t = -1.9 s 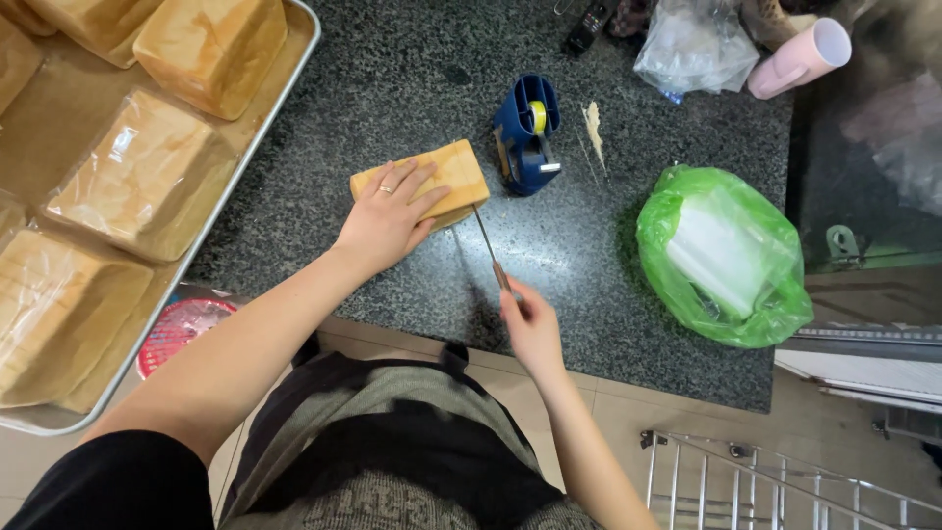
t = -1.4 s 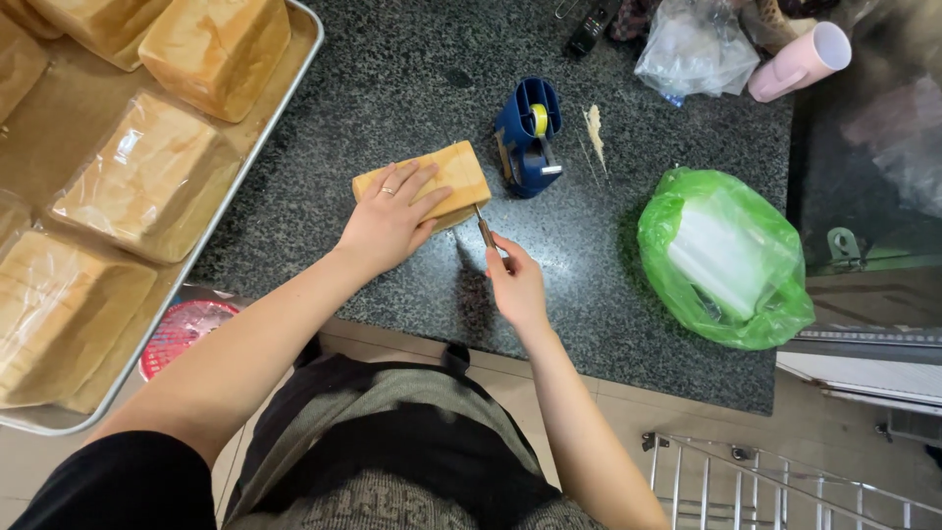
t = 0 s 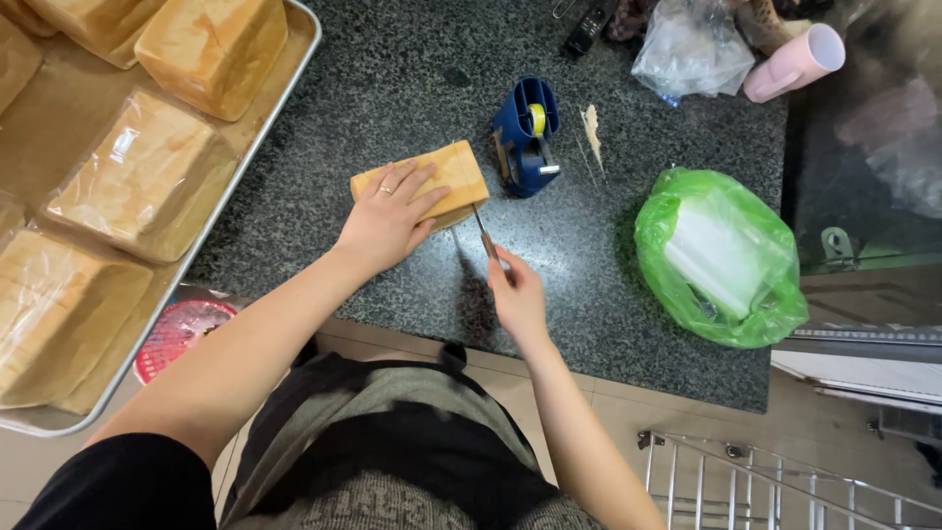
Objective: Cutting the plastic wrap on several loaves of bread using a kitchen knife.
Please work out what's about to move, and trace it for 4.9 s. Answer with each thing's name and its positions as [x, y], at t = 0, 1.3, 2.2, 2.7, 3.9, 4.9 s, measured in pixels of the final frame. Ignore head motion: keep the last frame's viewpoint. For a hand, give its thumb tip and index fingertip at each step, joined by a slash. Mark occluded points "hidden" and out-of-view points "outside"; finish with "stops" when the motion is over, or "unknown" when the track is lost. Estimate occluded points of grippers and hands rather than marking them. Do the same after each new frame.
long bread knife with wooden handle: [478, 218] [480, 245] [481, 241] [481, 228] [478, 247] [474, 226]
left hand: [433, 222]/[443, 189] [427, 219]/[448, 185] [409, 229]/[439, 193] [422, 234]/[441, 198] [415, 232]/[436, 196] [414, 233]/[435, 197]
right hand: [490, 264]/[493, 249] [494, 312]/[497, 296] [508, 320]/[509, 305] [495, 279]/[493, 245] [495, 304]/[491, 272] [486, 276]/[482, 245]

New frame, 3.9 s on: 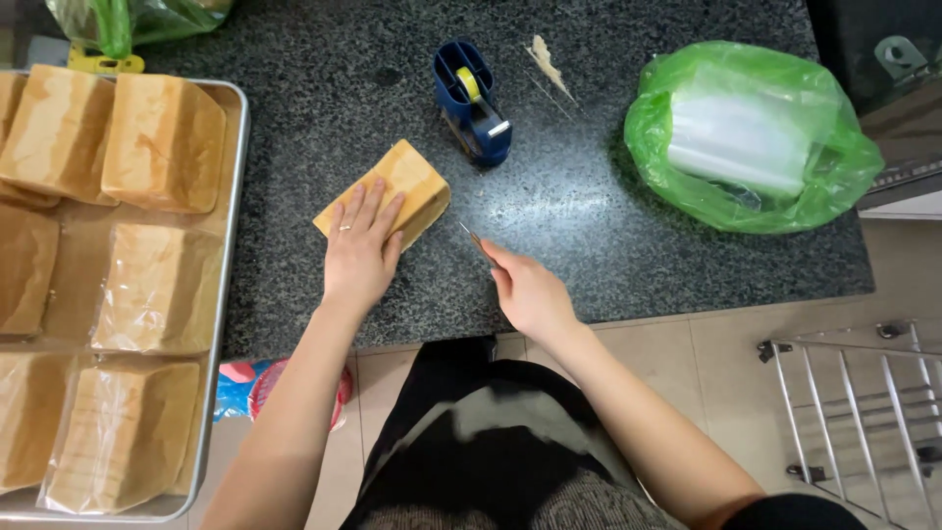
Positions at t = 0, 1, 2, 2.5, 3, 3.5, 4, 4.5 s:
long bread knife with wooden handle: [462, 227] [447, 210] [453, 225] [453, 228] [445, 224] [459, 236] [437, 210] [472, 247]
right hand: [499, 275]/[486, 245] [476, 253]/[464, 224] [490, 272]/[476, 242] [491, 280]/[479, 254] [483, 278]/[471, 249] [505, 293]/[490, 267] [464, 251]/[454, 227] [517, 313]/[505, 285]

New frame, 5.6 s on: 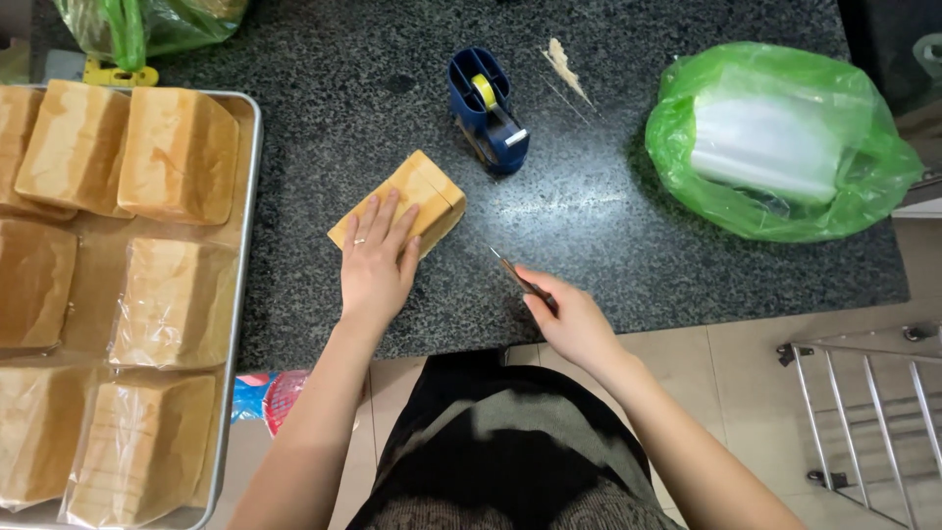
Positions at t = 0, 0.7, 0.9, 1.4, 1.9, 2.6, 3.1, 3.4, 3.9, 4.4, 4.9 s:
long bread knife with wooden handle: [487, 243] [456, 215] [459, 218] [488, 251] [473, 234] [470, 229] [486, 245] [468, 227] [462, 220] [493, 249] [470, 226]
right hand: [528, 302]/[514, 271] [487, 259]/[473, 234] [478, 252]/[467, 227] [536, 313]/[523, 285] [511, 288]/[500, 263] [504, 279]/[493, 253] [531, 310]/[519, 283] [507, 278]/[494, 255] [497, 264]/[485, 242] [542, 316]/[531, 290] [506, 278]/[496, 255]

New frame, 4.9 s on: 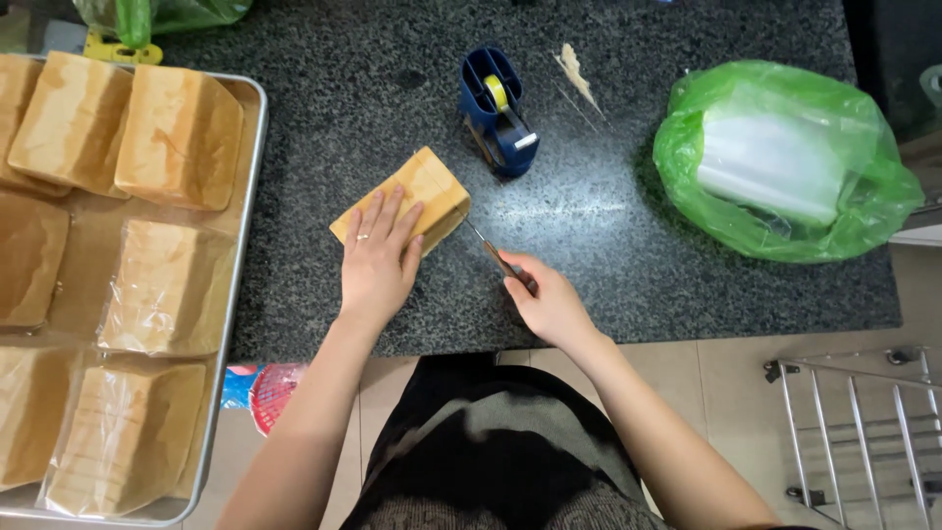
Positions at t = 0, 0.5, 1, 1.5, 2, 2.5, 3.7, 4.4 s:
long bread knife with wooden handle: [474, 228] [463, 214] [489, 246] [491, 250] [464, 217] [503, 258] [495, 251] [483, 234]
right hand: [508, 282]/[498, 258] [487, 252]/[477, 227] [537, 313]/[524, 284] [532, 311]/[515, 275] [483, 252]/[470, 221] [545, 324]/[530, 287] [533, 307]/[516, 267] [513, 285]/[500, 248]

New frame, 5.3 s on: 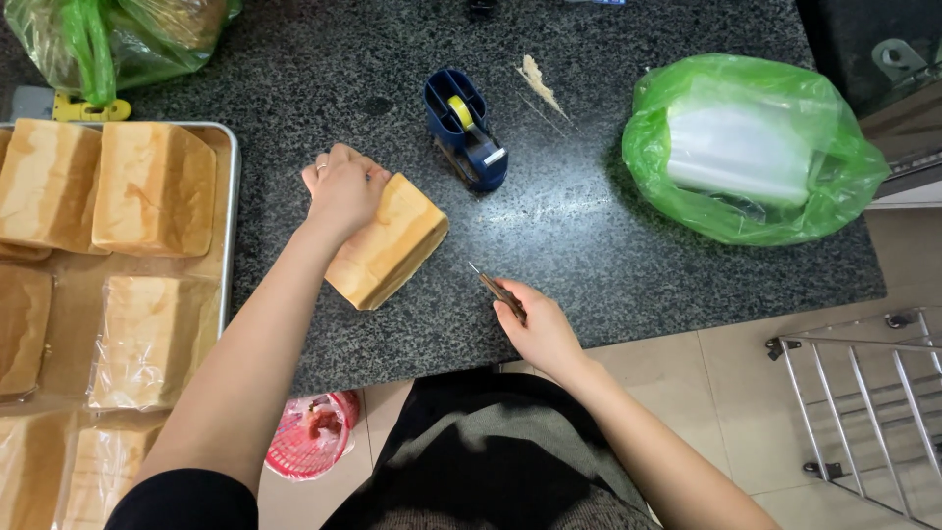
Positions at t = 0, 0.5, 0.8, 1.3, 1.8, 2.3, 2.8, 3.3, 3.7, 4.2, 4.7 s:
long bread knife with wooden handle: [467, 259] [461, 258] [446, 247] [442, 244] [464, 265] [449, 253] [451, 254] [460, 259] [439, 240] [473, 271] [443, 241]
left hand: [385, 177]/[380, 182] [330, 214]/[325, 209] [330, 218]/[320, 229] [353, 232]/[336, 204] [402, 264]/[401, 229] stops
right hand: [497, 307]/[496, 283] [484, 302]/[485, 280] [464, 284]/[466, 263] [462, 281]/[468, 256] [496, 316]/[492, 291] [472, 283]/[470, 265] [483, 298]/[478, 277] [490, 302]/[483, 281] [455, 262]/[449, 246] [511, 321]/[504, 304] [458, 264]/[453, 251]

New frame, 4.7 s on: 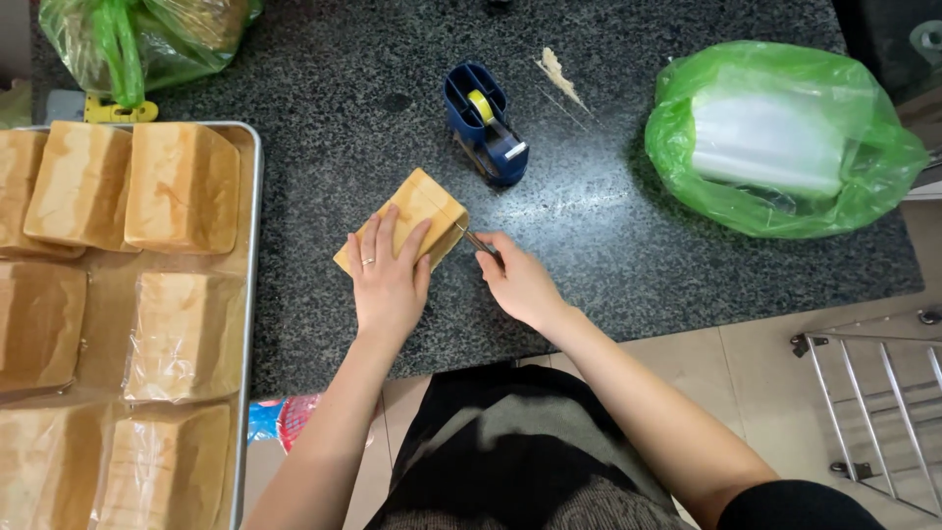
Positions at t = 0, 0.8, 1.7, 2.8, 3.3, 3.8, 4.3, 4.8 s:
long bread knife with wooden handle: [467, 231] [478, 243] [496, 263] [492, 256] [483, 249] [483, 255] [482, 254] [457, 225]
left hand: [428, 258]/[429, 221] [428, 258]/[428, 220] [427, 255]/[429, 219] [429, 252]/[429, 217] [459, 248]/[457, 203] [429, 266]/[426, 224] stops
right hand: [482, 254]/[476, 242] [505, 283]/[498, 267] [532, 310]/[525, 292] [528, 308]/[523, 290] [507, 291]/[503, 273] [510, 296]/[505, 279] [516, 303]/[512, 286] [514, 285]/[506, 278]

